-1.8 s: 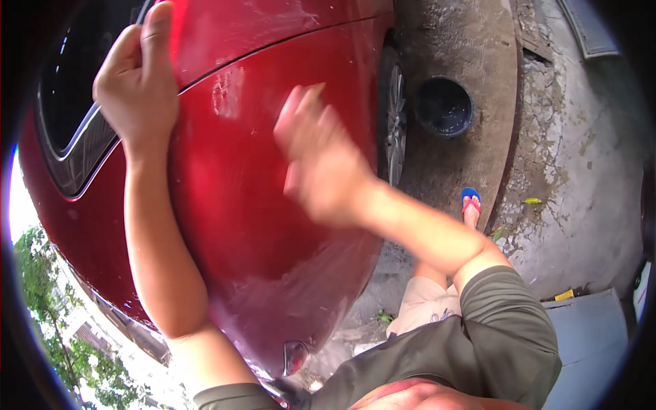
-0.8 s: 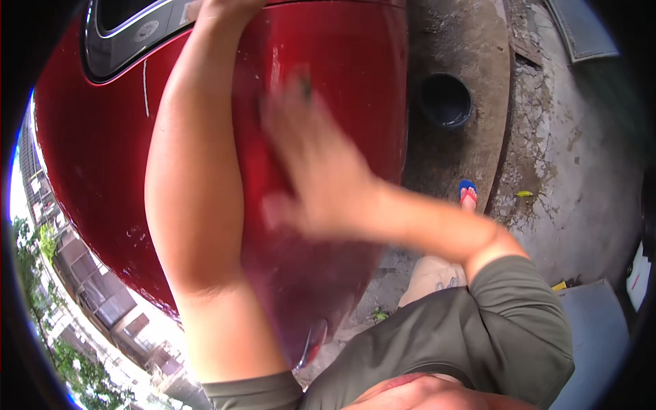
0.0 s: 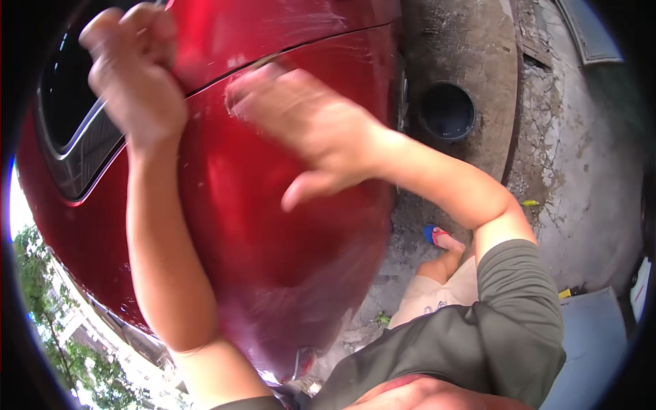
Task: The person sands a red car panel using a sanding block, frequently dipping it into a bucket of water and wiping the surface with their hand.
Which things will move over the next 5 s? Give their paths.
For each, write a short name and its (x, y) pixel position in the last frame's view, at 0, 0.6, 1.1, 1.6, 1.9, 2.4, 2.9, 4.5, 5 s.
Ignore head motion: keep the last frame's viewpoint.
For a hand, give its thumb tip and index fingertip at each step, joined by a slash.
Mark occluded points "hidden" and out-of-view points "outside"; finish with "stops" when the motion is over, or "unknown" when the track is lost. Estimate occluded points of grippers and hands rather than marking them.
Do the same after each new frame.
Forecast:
black sanding block with sandpaper: (256, 82) (333, 59) (272, 69) (278, 90) (290, 115) (310, 157) hidden (246, 245) (298, 254)
left hand: (74, 43)/(155, 41) (97, 45)/(159, 52) (96, 58)/(160, 58) unknown
right hand: (291, 202)/(252, 106) (365, 127)/(313, 85) (340, 138)/(273, 103) (330, 222)/(280, 144) (305, 125)/(350, 43) (297, 228)/(318, 123) (312, 139)/(332, 45) (246, 304)/(217, 223) (280, 311)/(275, 219)

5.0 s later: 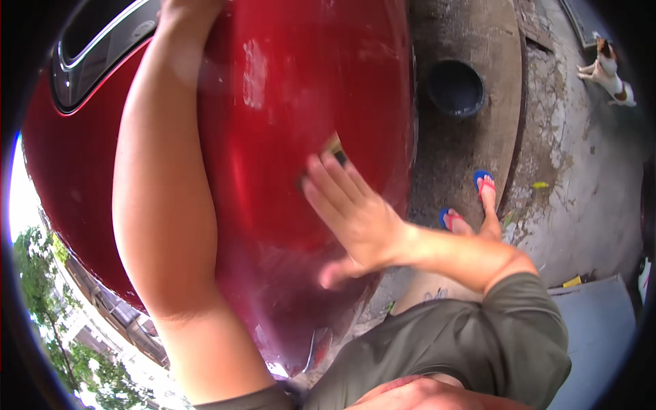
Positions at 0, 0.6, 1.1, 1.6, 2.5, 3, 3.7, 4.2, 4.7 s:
black sanding block with sandpaper: (325, 160) (377, 94) hidden hidden hidden (283, 7) (323, 17) (385, 16) (369, 94)
right hand: (297, 237)/(302, 122) (325, 146)/(359, 54) (365, 81)/(399, 29) (340, 25)/outside (371, 34)/(392, 4) (296, 135)/(282, 20) (326, 92)/(348, 9) (339, 73)/(374, 11) (363, 181)/(364, 115)

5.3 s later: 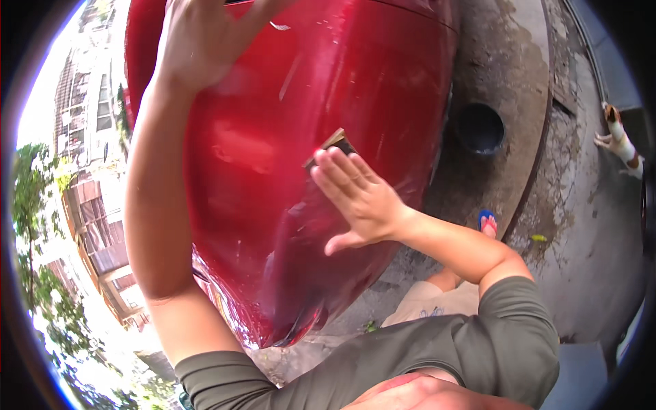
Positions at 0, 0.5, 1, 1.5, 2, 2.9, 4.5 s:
black sanding block with sandpaper: (332, 150) (341, 145) (349, 140) (402, 23) (389, 128) hidden (341, 110)
left hand: outside (314, 11)/(266, 10) (275, 11)/(232, 33) (219, 24)/(198, 47) (189, 36)/(170, 63) (206, 28)/(190, 55) (187, 45)/(186, 54)
right hand: (317, 152)/(338, 71) (347, 116)/(370, 51) (329, 188)/(346, 115) (338, 105)/(377, 39) (356, 175)/(388, 111) (413, 72)/(438, 48) (318, 189)/(333, 105)

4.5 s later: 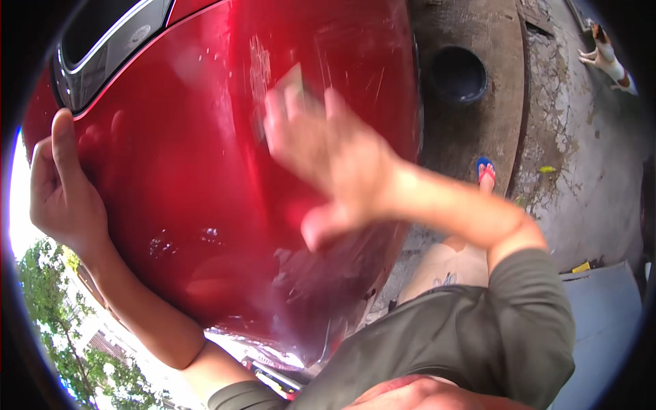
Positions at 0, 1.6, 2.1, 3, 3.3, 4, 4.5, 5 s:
black sanding block with sandpaper: (282, 99) (375, 140) (464, 177) (525, 212) (534, 208) (477, 226) (483, 224) (499, 220)
right hand: (289, 217)/(267, 97) (337, 172)/(360, 77) (387, 69)/(400, 33) (529, 208)/(523, 200) (540, 206)/(533, 194) (481, 224)/(475, 216) (496, 222)/(480, 206) (495, 222)/(493, 211)

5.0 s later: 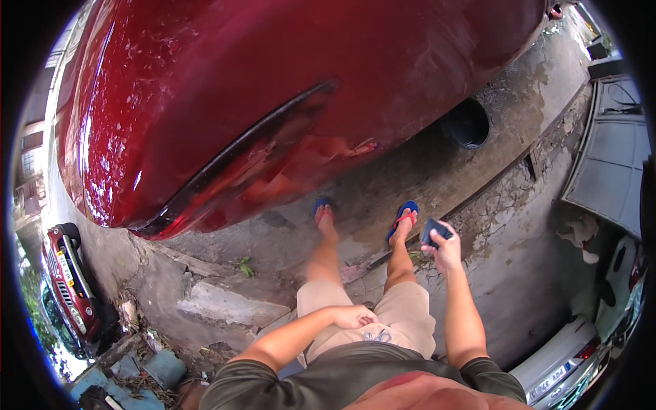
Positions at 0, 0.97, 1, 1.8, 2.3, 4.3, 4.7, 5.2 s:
black sanding block with sandpaper: (436, 234) (459, 274) (459, 273) hidden hidden (440, 160) stops
left hand: (364, 329)/(377, 330) (389, 300)/(385, 294) (384, 292)/(378, 282) (371, 270)/(356, 256) (364, 205)/(352, 193) (392, 185)/(387, 193) (325, 192)/(322, 199) (323, 174)/(322, 179)
right hand: (432, 232)/(434, 222) (459, 267)/(460, 266) (460, 268)/(461, 266) (415, 215)/(415, 210) (455, 129)/(459, 126) (440, 166)/(441, 157) (439, 166)/(438, 156) (435, 157)/(433, 156)

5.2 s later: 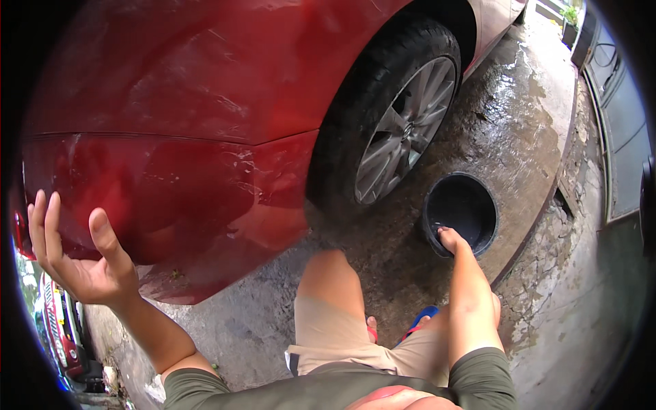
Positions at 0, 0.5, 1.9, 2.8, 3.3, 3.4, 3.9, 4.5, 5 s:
black sanding block with sandpaper: (440, 232) (432, 212) (457, 220) (425, 174) (320, 64) (321, 64) (329, 62) (506, 197) hidden
left hand: (80, 209)/(52, 202) (83, 168)/(50, 160) (82, 158)/(63, 151) (407, 270)/(404, 259) (406, 279)/(404, 265) (408, 275)/(407, 262) (411, 278)/(410, 264) (405, 270)/(402, 254) (403, 278)/(400, 262)
right hand: (437, 231)/(435, 231) (427, 206)/(423, 210) (459, 225)/(460, 214) outside (281, 52)/(295, 55) outside (306, 24)/(323, 30) (501, 192)/(509, 197) (459, 233)/(462, 232)

